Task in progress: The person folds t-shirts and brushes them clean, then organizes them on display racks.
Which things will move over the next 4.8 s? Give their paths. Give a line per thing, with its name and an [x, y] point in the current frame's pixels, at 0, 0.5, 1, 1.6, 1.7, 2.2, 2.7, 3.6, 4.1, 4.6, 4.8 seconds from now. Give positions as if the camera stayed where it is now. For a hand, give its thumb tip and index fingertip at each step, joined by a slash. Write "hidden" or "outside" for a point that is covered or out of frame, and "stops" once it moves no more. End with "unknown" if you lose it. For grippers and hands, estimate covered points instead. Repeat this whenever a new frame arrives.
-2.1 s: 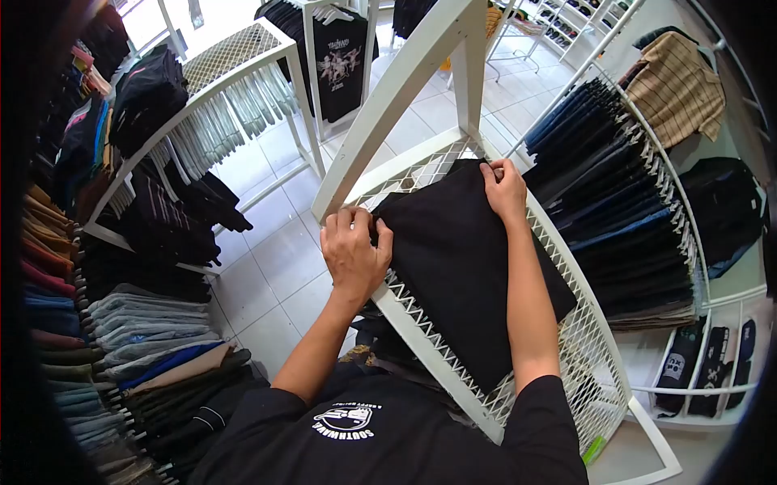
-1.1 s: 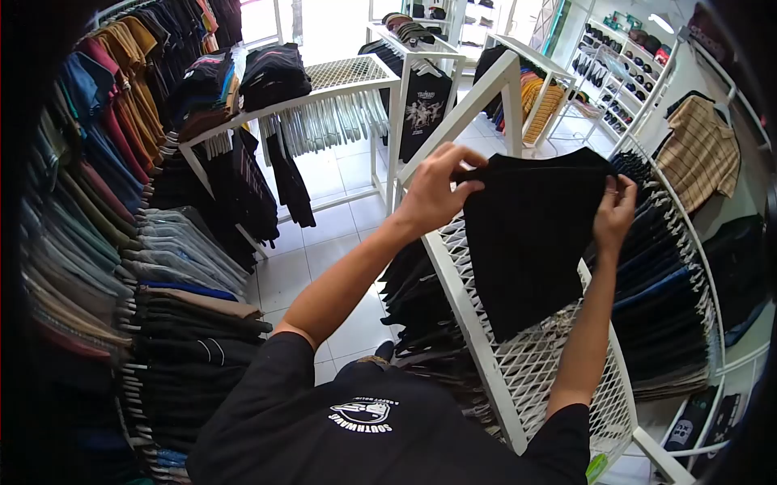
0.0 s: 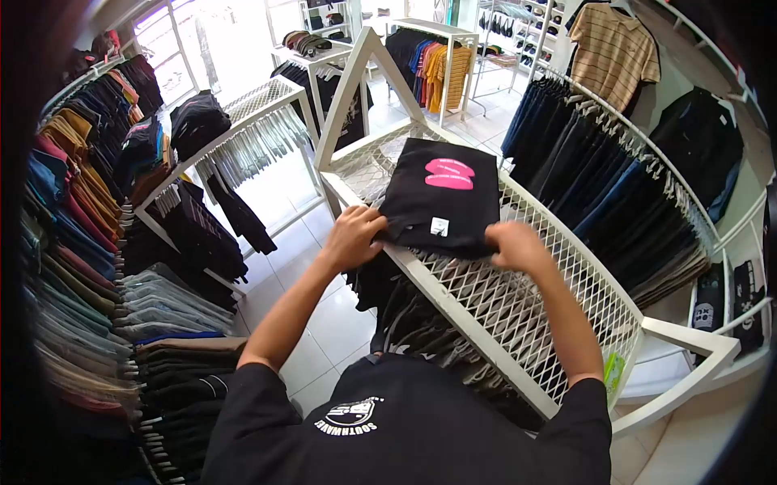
black t-shirt with pink print: [443, 196] [420, 217] [406, 223] [401, 236] [400, 238] [300, 219] [211, 191] [199, 103] [196, 115] stops
left hand: [378, 242]/[382, 227] [377, 260]/[386, 267] [326, 233]/[339, 231] [364, 241]/[353, 230] [363, 238]/[348, 225] [245, 211]/[243, 194] [165, 181]/[169, 175] [164, 94]/[166, 97] [170, 115]/[164, 118] [169, 123]/[167, 123] [169, 124]/[168, 124]
right hand: [497, 256]/[494, 245] [483, 189]/[491, 181] [477, 242]/[481, 228] [427, 190]/[436, 190] [430, 187]/[434, 194] [304, 168]/[307, 159] [206, 151]/[209, 142] [203, 70]/[203, 74] [205, 94]/[209, 93] stops

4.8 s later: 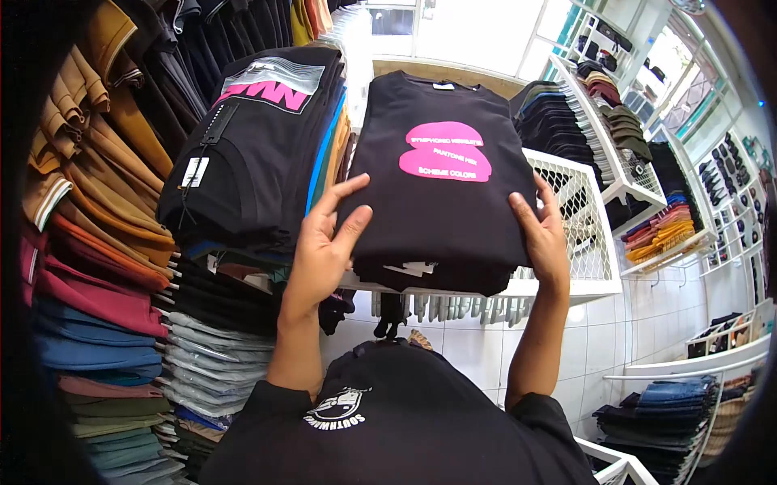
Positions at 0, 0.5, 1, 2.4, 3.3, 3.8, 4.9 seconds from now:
black t-shirt with colorful script logo: [396, 313] [396, 313] [396, 313] [396, 313] [396, 313] [400, 290] [398, 329]
left hand: [374, 209]/[364, 177] [442, 184]/[436, 144] [455, 98]/[444, 81] [359, 398]/[357, 379] [378, 349]/[377, 334] [379, 318]/[382, 297] [367, 371]/[375, 351]
right hand: [516, 195]/[522, 173] [466, 200]/[486, 164] [462, 105]/[476, 96] [397, 392]/[399, 381] [397, 324]/[399, 316] [395, 301]/[402, 289] [398, 383]/[402, 378]

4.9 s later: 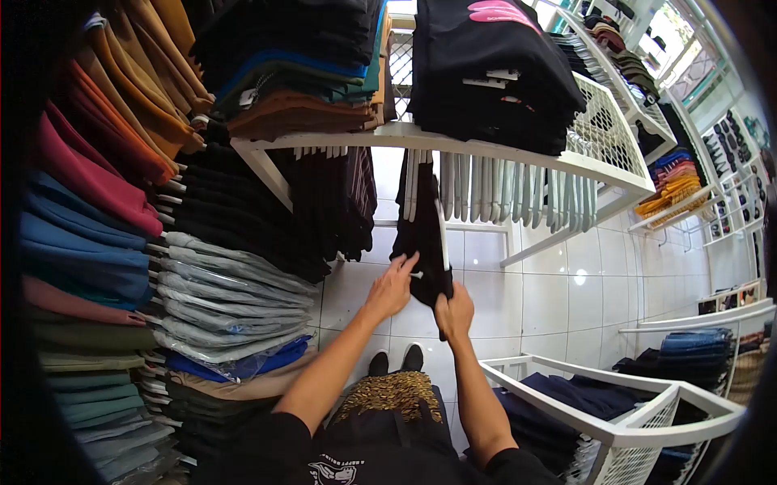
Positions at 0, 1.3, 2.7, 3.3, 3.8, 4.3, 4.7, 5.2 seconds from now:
black t-shirt with colorful script logo: [429, 249] outside outside outside outside outside outside outside
white hanger with red label: [442, 236] outside outside outside outside outside stops
left hand: [406, 282]/[416, 254] outside outside outside outside outside outside outside
right hand: [443, 294]/[446, 289] outside outside outside outside outside outside outside

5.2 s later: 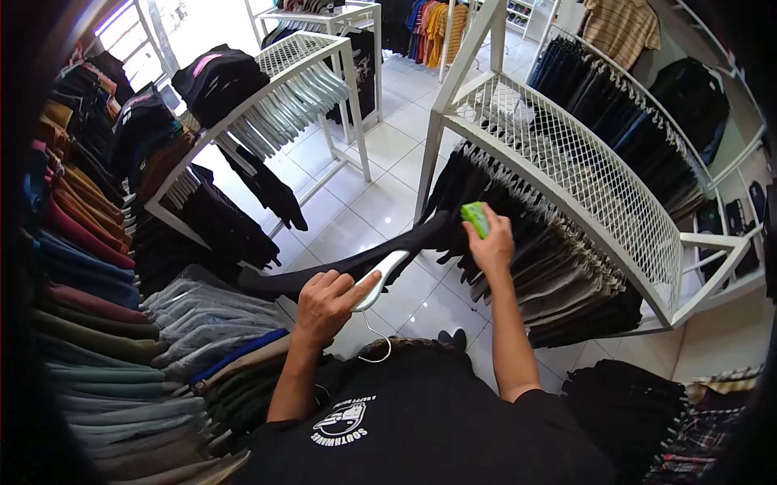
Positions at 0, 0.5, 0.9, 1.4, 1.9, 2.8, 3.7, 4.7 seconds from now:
black t-shirt with colorful script logo: [358, 264] [359, 260] [360, 262] [387, 273] [387, 251] [379, 262] [375, 279] [344, 288]
white hanger with red label: [373, 283] [373, 281] [375, 284] [370, 280] [345, 206] [343, 215] [344, 234] [327, 239]
green clothes brush: [476, 219] [475, 202] [459, 209] [484, 215] [368, 274] [461, 194] [437, 219] [402, 244]
left hand: [356, 293]/[378, 269] [358, 290]/[381, 269] [360, 290]/[384, 271] [358, 287]/[375, 266] [352, 201]/[354, 215] [353, 209]/[351, 222] [360, 238]/[352, 240] [340, 258]/[328, 241]
right hand: [466, 222]/[483, 202] [464, 205]/[482, 186] [453, 218]/[468, 195] [474, 220]/[491, 200] [376, 278]/[377, 250] [441, 195]/[476, 171] [420, 225]/[449, 190] [409, 267]/[397, 226]

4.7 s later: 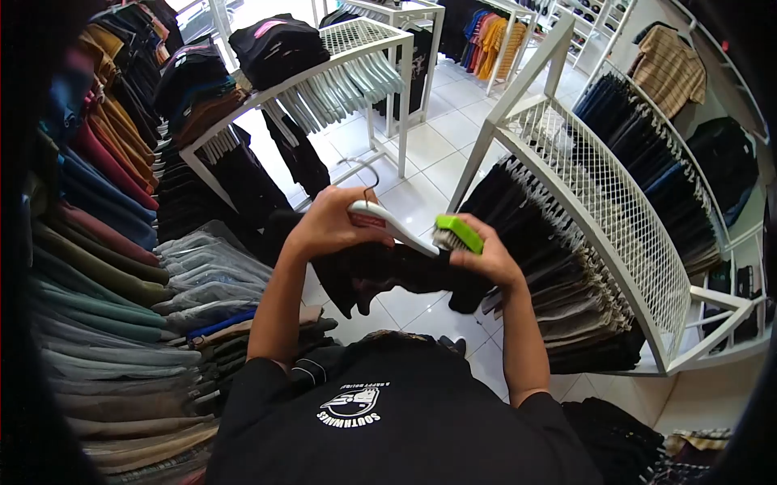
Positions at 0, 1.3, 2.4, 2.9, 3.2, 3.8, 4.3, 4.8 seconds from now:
black t-shirt with colorful script logo: [382, 269] [363, 205] [390, 259] [385, 258] [389, 255] [391, 255] [378, 261] [380, 234]
white hanger with red label: [376, 218] [344, 126] [358, 186] [358, 195] [376, 204] [356, 206] [360, 221] [376, 252]
green clothes brush: [458, 234] [398, 252] [519, 209] [523, 218] [492, 209] [508, 204] stops
left hand: [384, 239]/[376, 220] [343, 132]/[345, 154] [349, 184]/[345, 234] [351, 196]/[347, 239] [374, 208]/[360, 246] [352, 212]/[344, 242] [367, 233]/[360, 226] [354, 252]/[371, 234]
right hand: [449, 261]/[442, 221] [392, 268]/[405, 233] [501, 205]/[538, 201] [509, 214]/[540, 208] [477, 214]/[514, 193] [499, 204]/[526, 191] [492, 203]/[520, 191] [501, 210]/[524, 193]

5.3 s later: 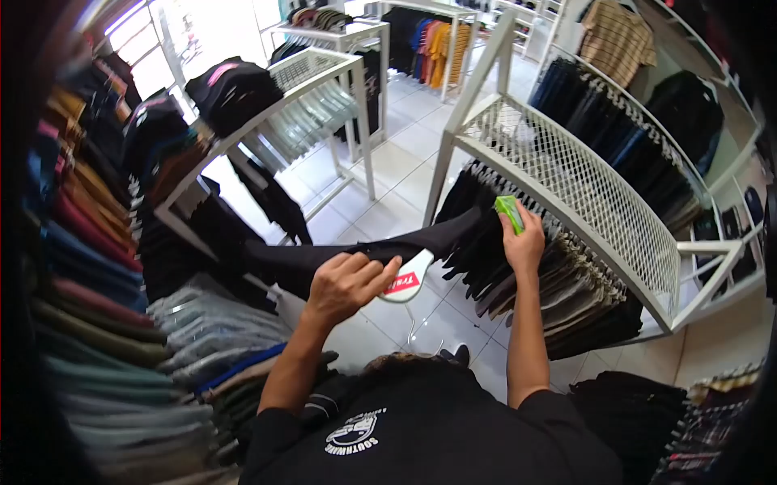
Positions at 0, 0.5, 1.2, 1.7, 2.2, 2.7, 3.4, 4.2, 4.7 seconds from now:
black t-shirt with colorful script logo: [364, 257] [493, 259] [609, 316] [605, 305] [468, 264] [340, 290] [562, 277] [634, 170] [587, 198]
white hanger with red label: [403, 279] [510, 292] [616, 281] [597, 271] [454, 199] [400, 211] [579, 218] [669, 101] [610, 145]
green clothes brush: [510, 215] [605, 281] [666, 289] stops
left hand: [380, 278]/[396, 259] [491, 287]/[516, 273] [615, 288]/[614, 279] [599, 285]/[593, 272] [464, 216]/[441, 213] [397, 227]/[386, 215] [567, 221]/[551, 213] [631, 86]/[609, 66] [587, 134]/[566, 129]
right hand: [501, 216]/[514, 201] [600, 282]/[615, 272] [663, 293]/[674, 291] [649, 282]/[655, 271] [486, 269]/[489, 261] [448, 257]/[454, 231] [606, 264]/[616, 253] [690, 153]/[694, 155] [626, 171]/[630, 175]

